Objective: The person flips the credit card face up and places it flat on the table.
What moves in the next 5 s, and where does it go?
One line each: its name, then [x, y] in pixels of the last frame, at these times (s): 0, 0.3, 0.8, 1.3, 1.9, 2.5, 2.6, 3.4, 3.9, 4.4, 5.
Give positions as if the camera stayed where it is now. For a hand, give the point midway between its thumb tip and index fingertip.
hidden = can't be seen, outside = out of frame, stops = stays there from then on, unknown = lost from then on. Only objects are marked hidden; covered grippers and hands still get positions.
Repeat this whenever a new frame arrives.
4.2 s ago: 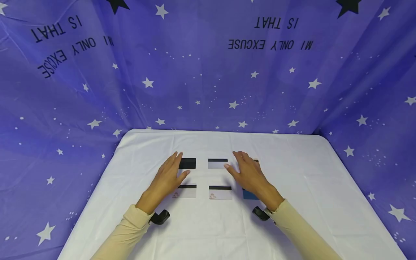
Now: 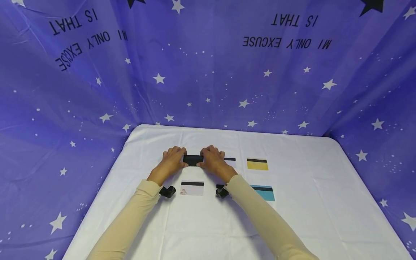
black credit card: [193, 160] [193, 160] [194, 160] [195, 159] [194, 157] [197, 149] [197, 150] [199, 150] [198, 155] [197, 159] [196, 160]
left hand: [186, 160] [186, 160] [188, 154] [192, 154] [191, 150] [192, 152] [194, 152] [191, 154] [188, 156] [186, 159] [186, 161]
right hand: [197, 160] [197, 160] [197, 159] [197, 160] [192, 156] [194, 151] [194, 151] [200, 148] [202, 154] [200, 161] [200, 161]

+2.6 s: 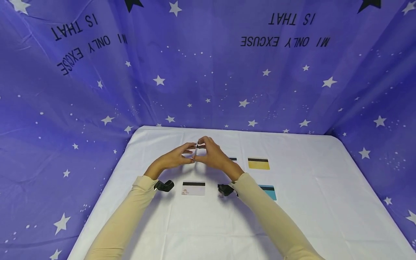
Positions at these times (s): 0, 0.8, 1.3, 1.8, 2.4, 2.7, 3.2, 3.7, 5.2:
black credit card: [196, 149] [198, 149] [197, 154] [196, 158] [195, 160] [194, 160] [192, 159] [194, 160] [202, 160]
left hand: [194, 153] [191, 154] [189, 156] [187, 160] [187, 161] [187, 162] [187, 162] [187, 162] [210, 159]
right hand: [194, 151] [200, 148] [202, 154] [201, 161] [201, 161] [201, 162] [201, 162] [201, 162] [225, 156]

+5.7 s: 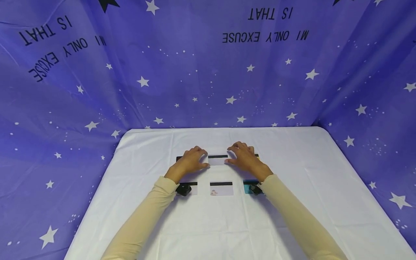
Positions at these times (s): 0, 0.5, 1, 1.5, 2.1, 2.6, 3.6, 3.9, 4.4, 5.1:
pale lavender credit card: [218, 160] [218, 160] [218, 160] [218, 159] [218, 159] [219, 159] [220, 159] [221, 157] [219, 154] [220, 150]
left hand: [207, 161] [211, 161] [210, 161] [209, 160] [210, 159] [213, 155] [216, 153] [216, 152] [212, 143] [217, 153]

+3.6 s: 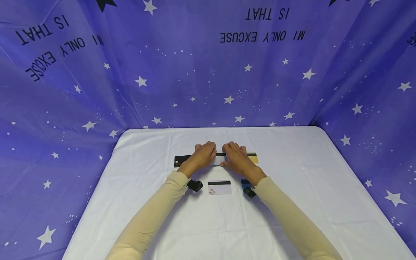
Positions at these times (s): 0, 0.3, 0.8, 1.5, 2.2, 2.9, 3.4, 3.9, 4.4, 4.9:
pale lavender credit card: [218, 159] [219, 157] [217, 153] [218, 149] [219, 148] [215, 155] [215, 158] stops
left hand: [214, 152] [214, 151] [210, 143] [215, 152] [211, 152] [207, 156] [206, 159] stops
right hand: [221, 159] [216, 158] [216, 153] [217, 150] [221, 148] [221, 154] [220, 158] stops

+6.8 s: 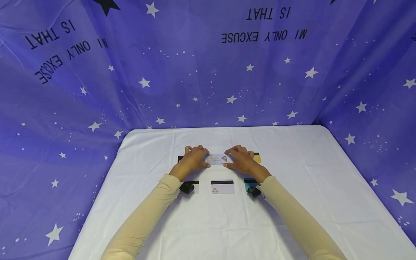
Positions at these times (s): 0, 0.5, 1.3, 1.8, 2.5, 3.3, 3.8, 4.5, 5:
left hand: [208, 161] [217, 155] [237, 155] [243, 156] [242, 158] [242, 158] [245, 154] [250, 151] [249, 150]
right hand: [224, 159] [231, 154] [258, 152] [258, 155] [258, 157] [257, 156] [258, 157] [258, 156] [255, 156]

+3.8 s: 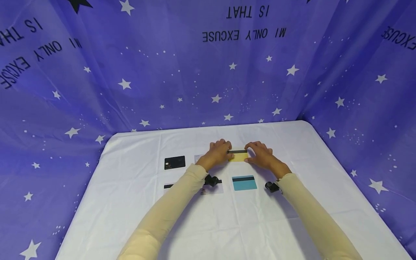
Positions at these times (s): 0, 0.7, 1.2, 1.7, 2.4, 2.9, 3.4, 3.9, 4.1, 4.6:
gold credit card: [239, 155] [241, 155] [240, 155] [239, 152] [242, 147] [245, 144] [244, 147] [243, 149] [241, 152] [239, 154]
left hand: [232, 153] [236, 150] [235, 149] [238, 143] [242, 149] [242, 150] [239, 153] [235, 154] [234, 155] [232, 157]
right hand: [244, 155] [245, 154] [241, 155] [241, 153] [243, 147] [244, 146] [246, 145] [247, 147] [247, 150] [244, 153]

